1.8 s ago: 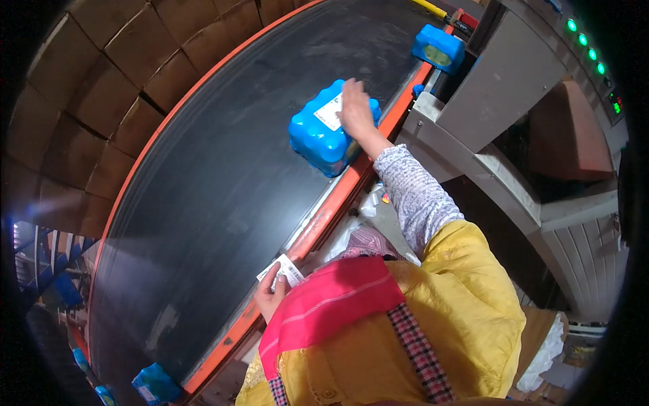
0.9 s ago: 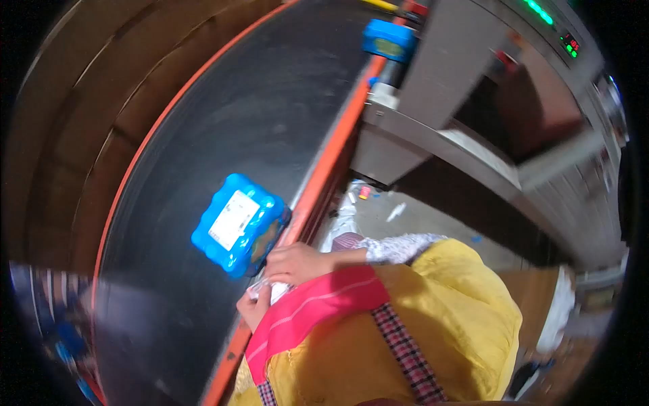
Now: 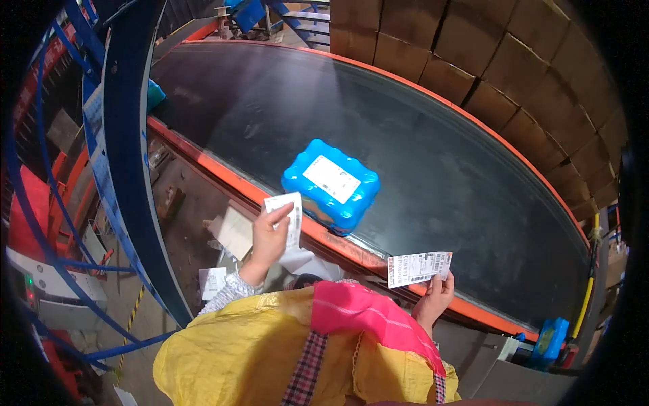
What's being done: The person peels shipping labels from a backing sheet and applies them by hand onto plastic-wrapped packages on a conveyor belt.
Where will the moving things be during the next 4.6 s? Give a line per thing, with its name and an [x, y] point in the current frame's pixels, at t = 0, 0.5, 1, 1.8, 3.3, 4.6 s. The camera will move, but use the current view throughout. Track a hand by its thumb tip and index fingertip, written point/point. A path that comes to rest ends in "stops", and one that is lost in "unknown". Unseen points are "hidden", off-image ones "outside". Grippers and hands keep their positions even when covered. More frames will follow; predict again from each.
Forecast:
strip of shipping labels on backing paper: [286, 223] [362, 242] [384, 244] [380, 267] [380, 268] [426, 273]
white shipping label: [419, 268] [415, 271] [416, 268] [430, 282] [468, 253] [468, 253]
white shipping label: hidden hidden hidden hidden [390, 261] [480, 299]
left hand: [287, 219]/[291, 206] [360, 233]/[366, 222] [380, 257]/[390, 253] [375, 265]/[384, 260] [377, 262]/[390, 229] [428, 261]/[428, 246]
right hand: [438, 275]/[441, 267] [434, 281]/[438, 273] [431, 280]/[436, 272] [444, 296]/[449, 288] [385, 269]/[389, 258] [484, 305]/[487, 299]

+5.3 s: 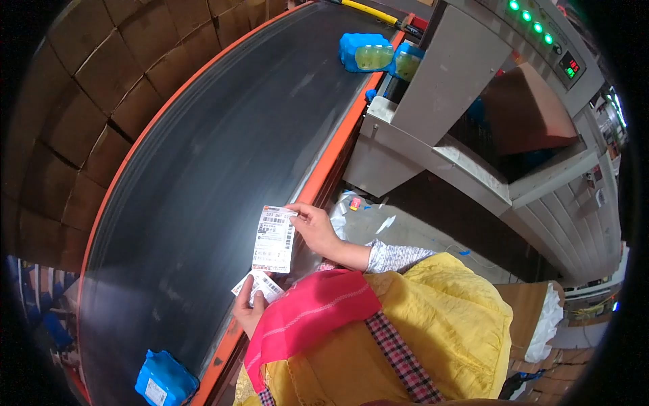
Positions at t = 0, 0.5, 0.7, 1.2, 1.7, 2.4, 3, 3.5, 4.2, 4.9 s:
white shipping label: [274, 240] [281, 233] [283, 230] [306, 143] [306, 104] [259, 180] stops
left hand: [258, 292]/[250, 276] [258, 285]/[252, 273] [258, 284]/[252, 271] [258, 284]/[253, 273] [255, 284]/[250, 273] [257, 280]/[231, 263] [254, 293]/[254, 289] [260, 289]/[261, 286] stops
right hand: [290, 218]/[284, 210] [295, 210]/[287, 204] [298, 207]/[291, 202] [322, 133]/[326, 123] [314, 105]/[326, 82] [254, 280]/[241, 265] [261, 289]/[255, 283] [266, 284]/[259, 278] [269, 280]/[254, 274] [267, 278]/[251, 273]

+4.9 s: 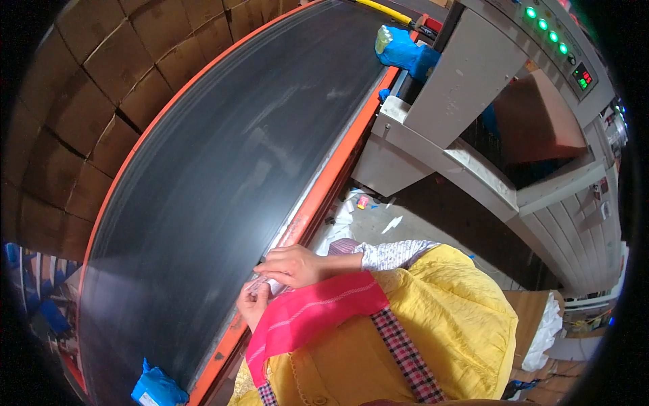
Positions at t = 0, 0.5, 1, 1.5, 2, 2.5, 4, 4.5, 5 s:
strip of shipping labels on backing paper: [267, 287] [269, 287] [261, 259] [262, 195] [280, 153] [285, 124] [261, 157] [379, 184] [418, 204]
blue shrink-wrapped bottle pack: [396, 48] [396, 48] [396, 48] [387, 41] [383, 34] [374, 42] [320, 68] [437, 189] [518, 326]
left hand: [265, 283]/[264, 281] [264, 284]/[264, 283] [251, 259]/[241, 252] [232, 183]/[227, 188] [265, 141]/[255, 137] [275, 116]/[268, 113] [293, 154]/[267, 140] [379, 206]/[385, 192] [414, 194]/[420, 171]
right hand: [273, 274]/[257, 268] [273, 276]/[260, 268] [317, 93]/[319, 81] [399, 37]/[410, 37] [382, 39]/[397, 40] [373, 28]/[385, 26] [291, 83]/[295, 98] [444, 218]/[435, 217] [424, 246]/[434, 236]

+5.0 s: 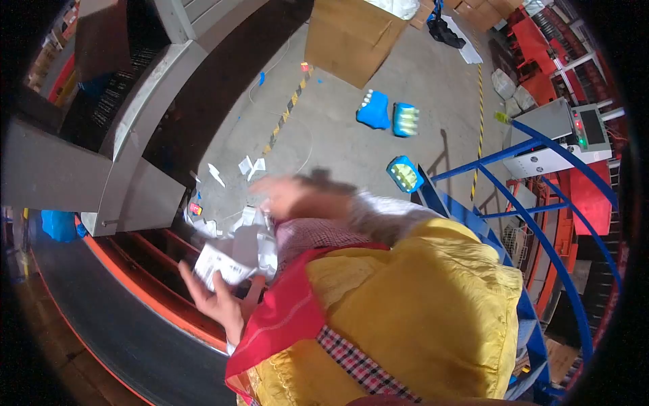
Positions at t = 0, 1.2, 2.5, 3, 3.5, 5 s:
strip of shipping labels on backing paper: [228, 262] [218, 391] [152, 354] [154, 355] hidden [147, 319]
white shipping label: hidden hidden [158, 358] [87, 294] hidden [127, 358]
left hand: [217, 274]/[182, 266] outside [154, 359]/[155, 356] [146, 368]/[147, 357] [138, 335]/[138, 327] [149, 324]/[144, 324]
right hand: [279, 212]/[265, 199] [69, 263]/[68, 258] [140, 355]/[144, 355] [79, 280]/[76, 279] [114, 394]/[111, 387] [106, 314]/[114, 320]

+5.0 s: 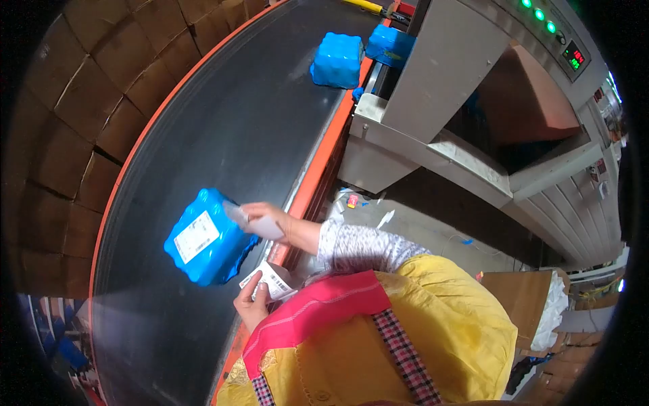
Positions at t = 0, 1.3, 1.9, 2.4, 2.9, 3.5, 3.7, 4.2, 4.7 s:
strip of shipping labels on backing paper: [270, 281] [253, 261] [256, 268] [282, 280] [280, 233] [284, 233] [297, 235] [304, 232] [294, 217]
white shipping label: [253, 220] [307, 74] [298, 110] stops
white shipping label: hidden hidden hidden hidden [438, 207] [421, 232] [401, 209] [343, 188] [321, 180]
left hand: [264, 285]/[259, 273] [241, 261]/[236, 255] [248, 274]/[225, 258] [265, 267]/[269, 269] [241, 242]/[237, 230] [277, 226]/[268, 207] [289, 232]/[277, 215] [298, 232]/[293, 221] [290, 218]/[288, 209]
right hand: [251, 203]/[244, 214] [319, 76]/[328, 56] [264, 202]/[254, 182] [282, 267]/[281, 265] [419, 190]/[415, 186] [399, 211]/[394, 205] [384, 201]/[380, 193] [348, 180]/[342, 176] [328, 174]/[325, 170]

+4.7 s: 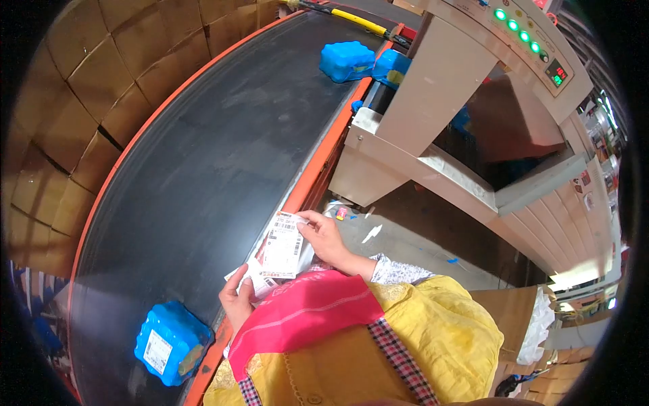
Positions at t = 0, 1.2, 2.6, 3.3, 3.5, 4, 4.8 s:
strip of shipping labels on backing paper: [253, 279] [257, 300] [284, 298] [342, 315] [385, 276] [381, 298] [324, 163]
white shipping label: [284, 246] [298, 132] [252, 188] stops
white shipping label: hidden hidden hidden [318, 155] [320, 146] [305, 160] [333, 100]
left hand: [248, 281]/[247, 268] [251, 301]/[245, 289] [271, 299]/[271, 291] [355, 265]/[333, 269] [382, 235]/[365, 232] [384, 240]/[364, 232] [324, 184]/[314, 179]
right hand: [297, 226]/[293, 219] [308, 131]/[319, 116] [289, 274]/[280, 274] [336, 124]/[321, 123] [330, 120]/[314, 121] [316, 127]/[299, 126] [341, 103]/[332, 101]

